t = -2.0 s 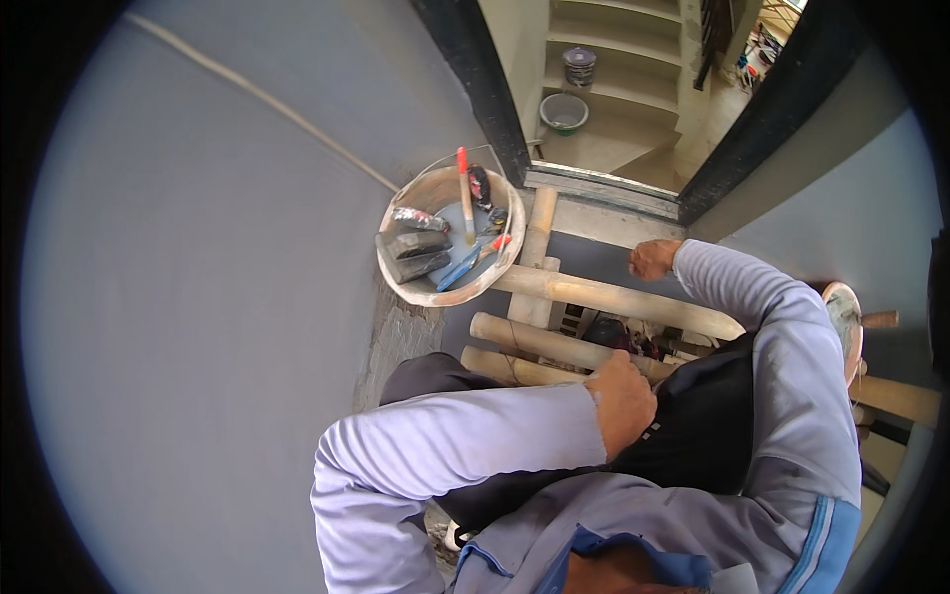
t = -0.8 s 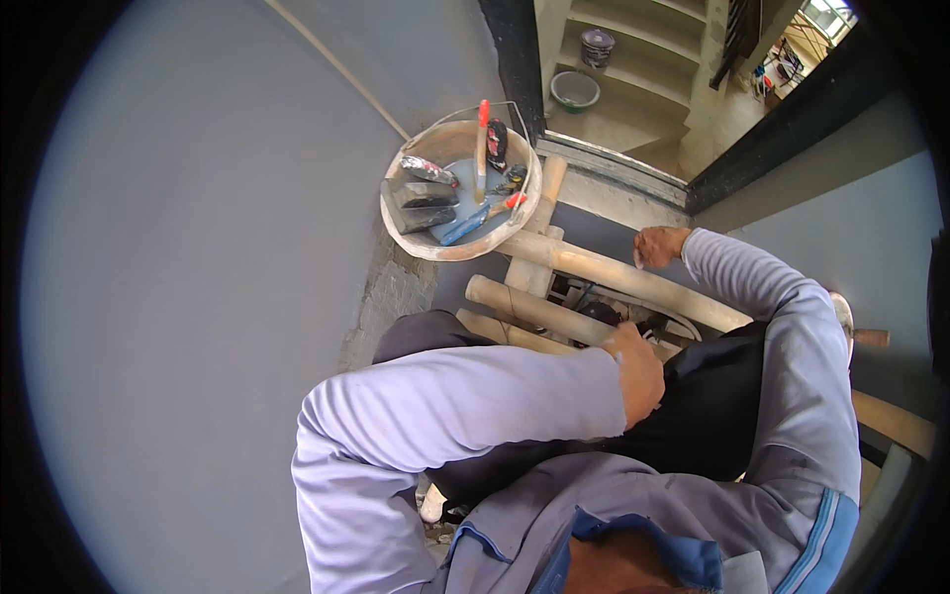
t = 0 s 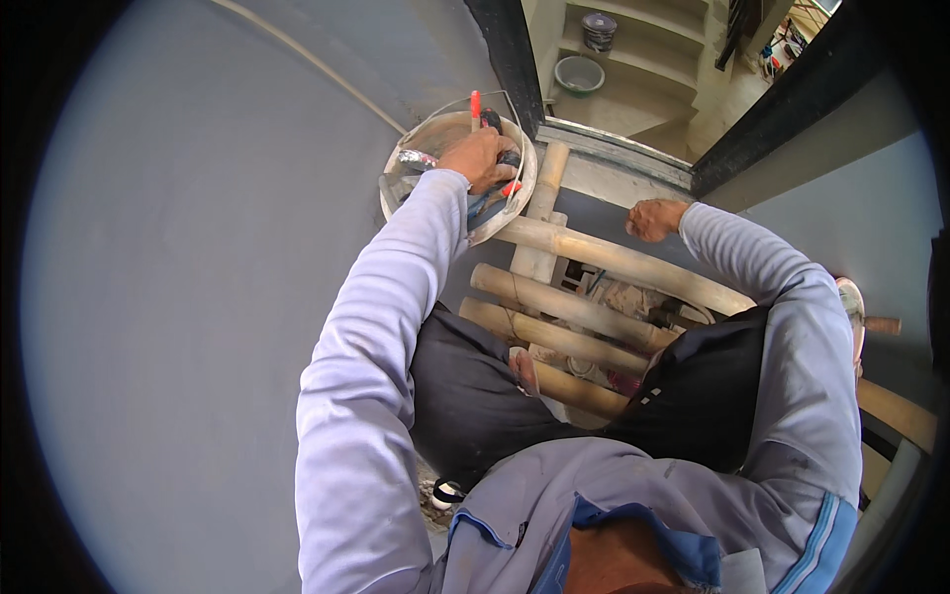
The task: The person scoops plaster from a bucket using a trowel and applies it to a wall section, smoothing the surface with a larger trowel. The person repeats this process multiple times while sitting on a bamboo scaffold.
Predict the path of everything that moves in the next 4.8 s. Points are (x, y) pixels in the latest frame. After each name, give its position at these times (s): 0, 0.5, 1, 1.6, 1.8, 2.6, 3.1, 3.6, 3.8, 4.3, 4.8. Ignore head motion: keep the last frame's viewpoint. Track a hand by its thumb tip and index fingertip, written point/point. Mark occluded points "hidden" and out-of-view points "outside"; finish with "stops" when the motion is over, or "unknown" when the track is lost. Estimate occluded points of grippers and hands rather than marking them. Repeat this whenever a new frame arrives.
wide putty knife with yellow-black handle: (505, 160) (430, 153) (418, 130) (379, 128) (385, 132) (384, 199) (424, 219) (419, 238) (424, 240) (447, 236) (444, 207)
narrow scraper with red-black handle: (491, 123) (491, 123) (491, 123) (491, 123) (491, 123) (491, 123) (484, 147) (474, 126) (487, 135) (508, 180) (486, 231)
left hand: (507, 172)/(508, 152) (405, 123)/(398, 127) (379, 90)/(385, 97) (341, 91)/(336, 99) (334, 99)/(331, 111) (353, 240)/(361, 235) (402, 265)/(415, 236) (408, 281)/(417, 251) (418, 276)/(425, 248) (448, 256)/(455, 252) (447, 237)/(443, 224)
right hand: (636, 228)/(642, 228) (630, 226)/(633, 226) (499, 178)/(495, 175) (498, 75)/(488, 74) (494, 91)/(495, 91) (557, 107)/(550, 104) (483, 133)/(493, 130) (509, 95)/(509, 79) (538, 118)/(544, 94) (570, 193)/(568, 169) (545, 251)/(525, 245)

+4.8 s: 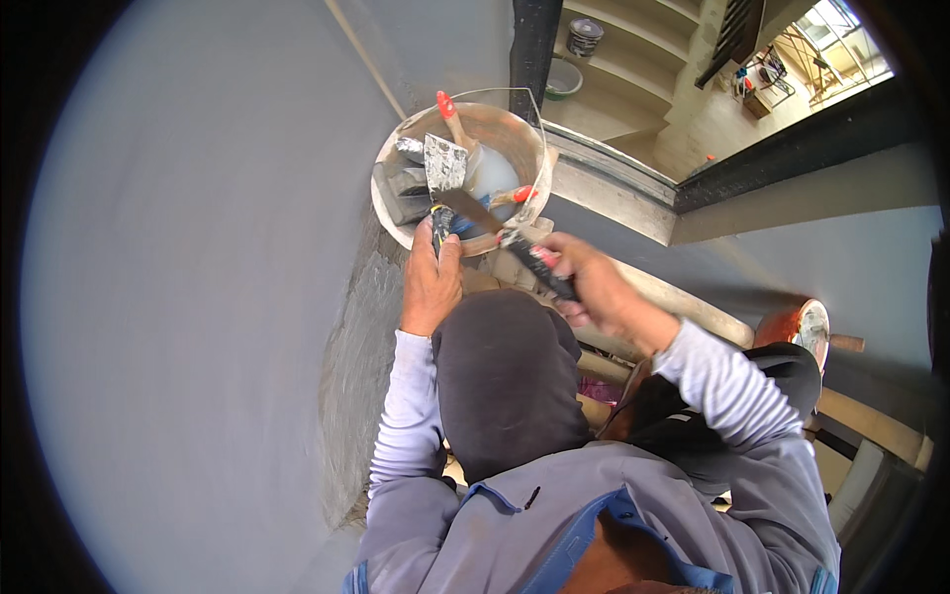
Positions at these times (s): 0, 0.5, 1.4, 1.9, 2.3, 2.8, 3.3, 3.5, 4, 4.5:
wide putty knife with yellow-black handle: (442, 205) (431, 203) (420, 204) (422, 202) (437, 178) (467, 260) (567, 259) (556, 264) (572, 274) (577, 274)
narrow scraper with red-black handle: (509, 239) (485, 240) (477, 233) (483, 231) (503, 211) (524, 269) (635, 217) (634, 241) (595, 287) (607, 269)
left hand: (450, 240)/(441, 224) (439, 239)/(419, 218) (431, 244)/(414, 221) (434, 242)/(421, 228) (438, 211)/(440, 209) (478, 285)/(483, 281) (564, 279)/(570, 273) (558, 276)/(562, 274) (579, 288)/(576, 295) (586, 290)/(584, 294)
right hand: (564, 264)/(539, 255) (511, 279)/(499, 250) (510, 252)/(495, 230) (516, 257)/(498, 224) (521, 248)/(511, 211) (555, 298)/(540, 261) (656, 254)/(651, 211) (644, 269)/(645, 237) (601, 311)/(599, 289) (614, 294)/(616, 293)

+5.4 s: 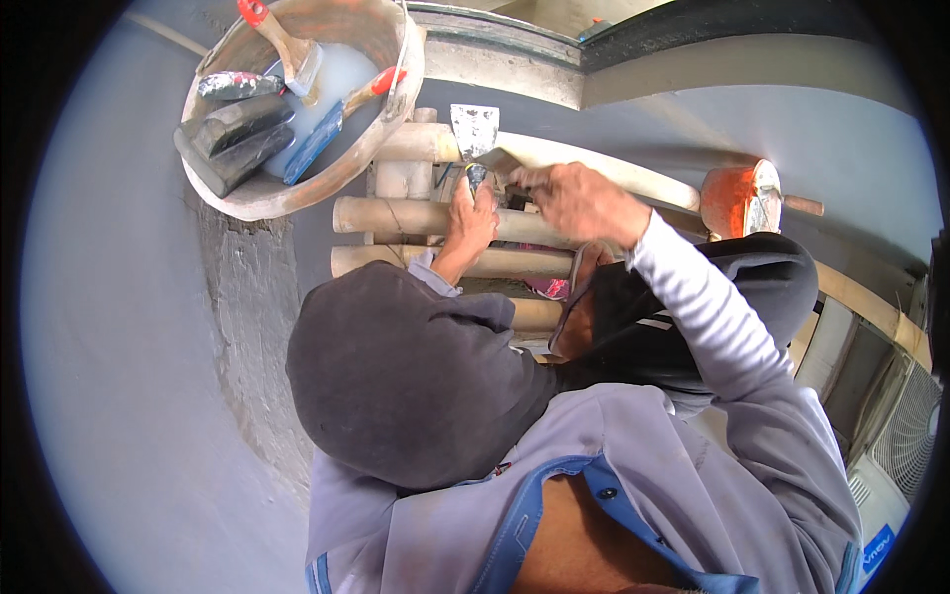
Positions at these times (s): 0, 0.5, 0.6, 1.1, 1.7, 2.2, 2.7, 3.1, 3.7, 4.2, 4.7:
wide putty knife with yellow-black handle: (475, 166) (472, 165) (477, 166) (476, 166) (473, 169) (478, 167) (478, 166) (481, 181) (487, 190) stops
narrow scraper with red-black handle: (518, 175) (508, 166) (511, 177) (516, 172) (510, 179) (511, 154) (508, 144) (518, 152) (520, 176) (510, 170) (510, 154)
left hand: (488, 183)/(487, 188) (487, 178)/(487, 184) (492, 182)/(490, 187) (490, 182)/(485, 188) (482, 180)/(479, 190) (489, 183)/(485, 189) (487, 182)/(488, 193) (492, 195)/(490, 202) (498, 207)/(496, 218) (496, 203)/(493, 206) (499, 206)/(498, 209)
right hand: (543, 197)/(532, 187) (525, 189)/(512, 175) (527, 194)/(513, 179) (526, 190)/(513, 178) (512, 191)/(502, 173) (522, 183)/(510, 169) (523, 172)/(514, 157) (528, 173)/(526, 167) (530, 195)/(533, 195) (527, 194)/(520, 189) (527, 184)/(525, 170)

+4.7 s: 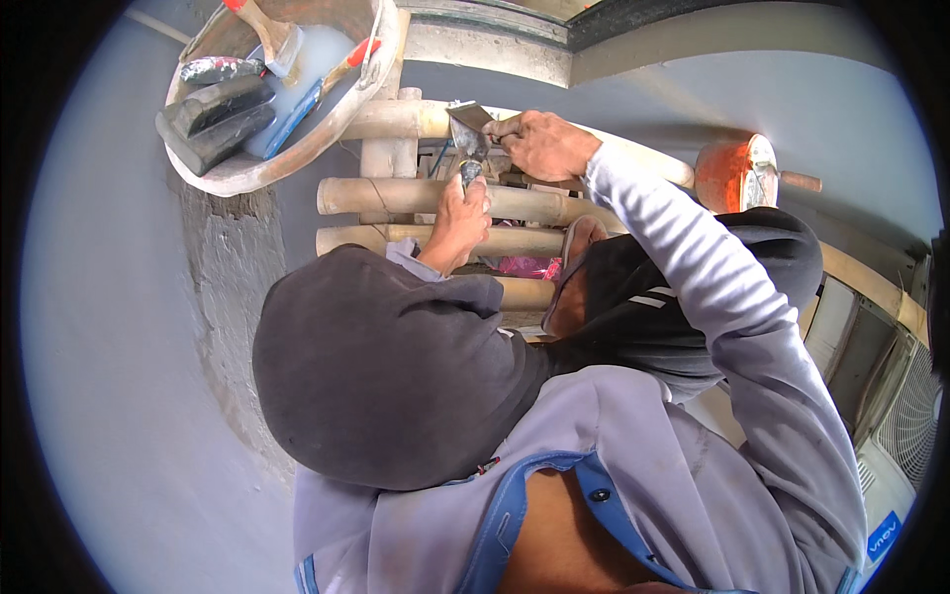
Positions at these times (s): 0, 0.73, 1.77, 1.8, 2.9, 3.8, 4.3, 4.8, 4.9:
narrow scraper with red-black handle: (493, 128) (488, 147) (509, 149) (508, 143) (530, 161) (512, 144) (520, 175) (507, 153) (504, 162)
right hand: (512, 157)/(510, 144) (512, 167)/(499, 162) (526, 163)/(515, 154) (529, 163)/(520, 156) (542, 185)/(540, 180) (530, 161)/(508, 146) (541, 197)/(518, 181) (525, 173)/(504, 156) (520, 173)/(504, 161)

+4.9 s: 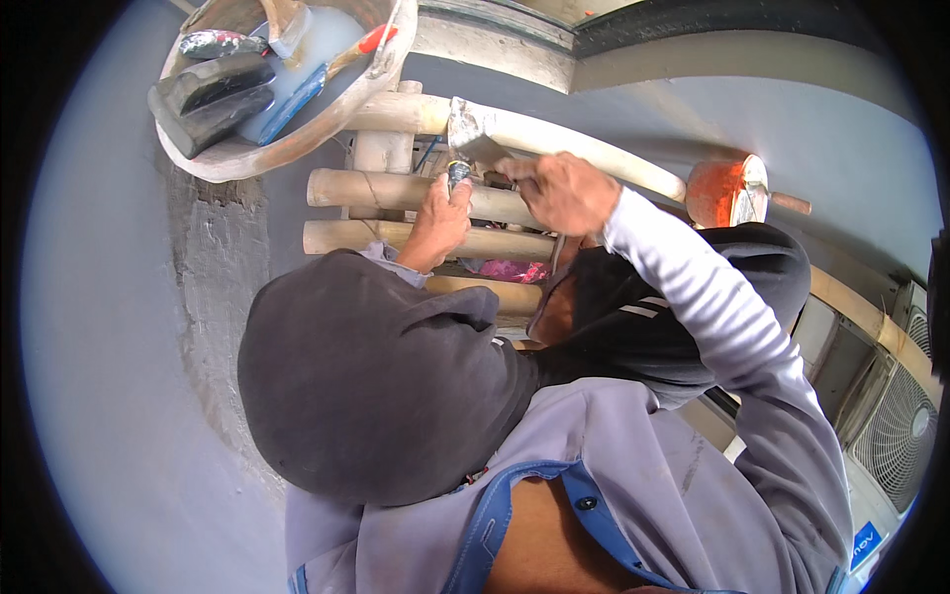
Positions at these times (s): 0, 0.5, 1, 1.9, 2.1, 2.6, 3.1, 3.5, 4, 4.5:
wide putty knife with yellow-black handle: (460, 162) (461, 162) (444, 111) (304, 37) (290, 51) (291, 38) (261, 56) (259, 59) (257, 64) (270, 71)
narrow scraper with red-black handle: (506, 165) (503, 157) (659, 1) (387, 3) (314, 31) (328, 18) (313, 19) (315, 22) (318, 26) (320, 30)
left hand: (470, 182)/(468, 189) (470, 182)/(467, 191) (417, 162)/(419, 163) (285, 50)/(273, 48) (272, 61)/(260, 63) (287, 49)/(271, 42) (243, 54)/(234, 65) (249, 62)/(236, 75) (250, 76)/(236, 84) (264, 84)/(239, 90)
right hand: (522, 177)/(505, 163) (519, 177)/(505, 167) (708, 39)/(686, 24) (362, 14)/outside (338, 12)/outside (368, 11)/outside (346, 2)/outside (333, 14)/outside (332, 21)/(320, 9) (353, 4)/outside

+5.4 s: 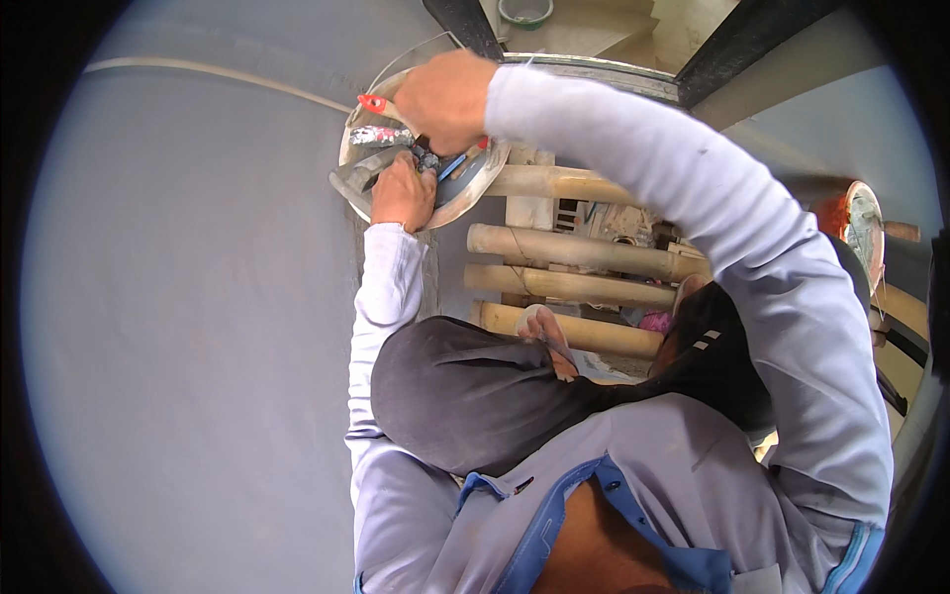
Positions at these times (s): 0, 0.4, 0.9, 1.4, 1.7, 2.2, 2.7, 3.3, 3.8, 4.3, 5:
wide putty knife with yellow-black handle: (423, 156) (416, 161) (423, 161) (430, 162) (420, 170) (426, 172) (429, 159) (401, 179) (591, 164) (595, 206) (593, 211)
narrow scraper with red-black handle: (432, 142) (426, 144) (442, 128) (458, 113) (454, 114) (448, 117) (452, 127) (486, 87) (632, 81) (621, 214) (621, 214)
left hand: (429, 170)/(412, 165) (419, 175)/(404, 168) (425, 174)/(407, 169) (427, 175)/(408, 172) (424, 185)/(406, 182) (422, 186)/(405, 181) (433, 176)/(412, 170) (389, 197)/(420, 197) (579, 184)/(609, 190) (603, 216)/(613, 224) (603, 217)/(606, 227)
right hand: (457, 127)/(448, 118) (444, 129)/(431, 117) (464, 125)/(456, 116) (481, 106)/(475, 95) (443, 125)/(435, 115) (465, 101)/(455, 94) (477, 126)/(473, 114) (498, 80)/(496, 77) (671, 122)/(653, 67) (635, 238)/(624, 210) (638, 237)/(625, 216)

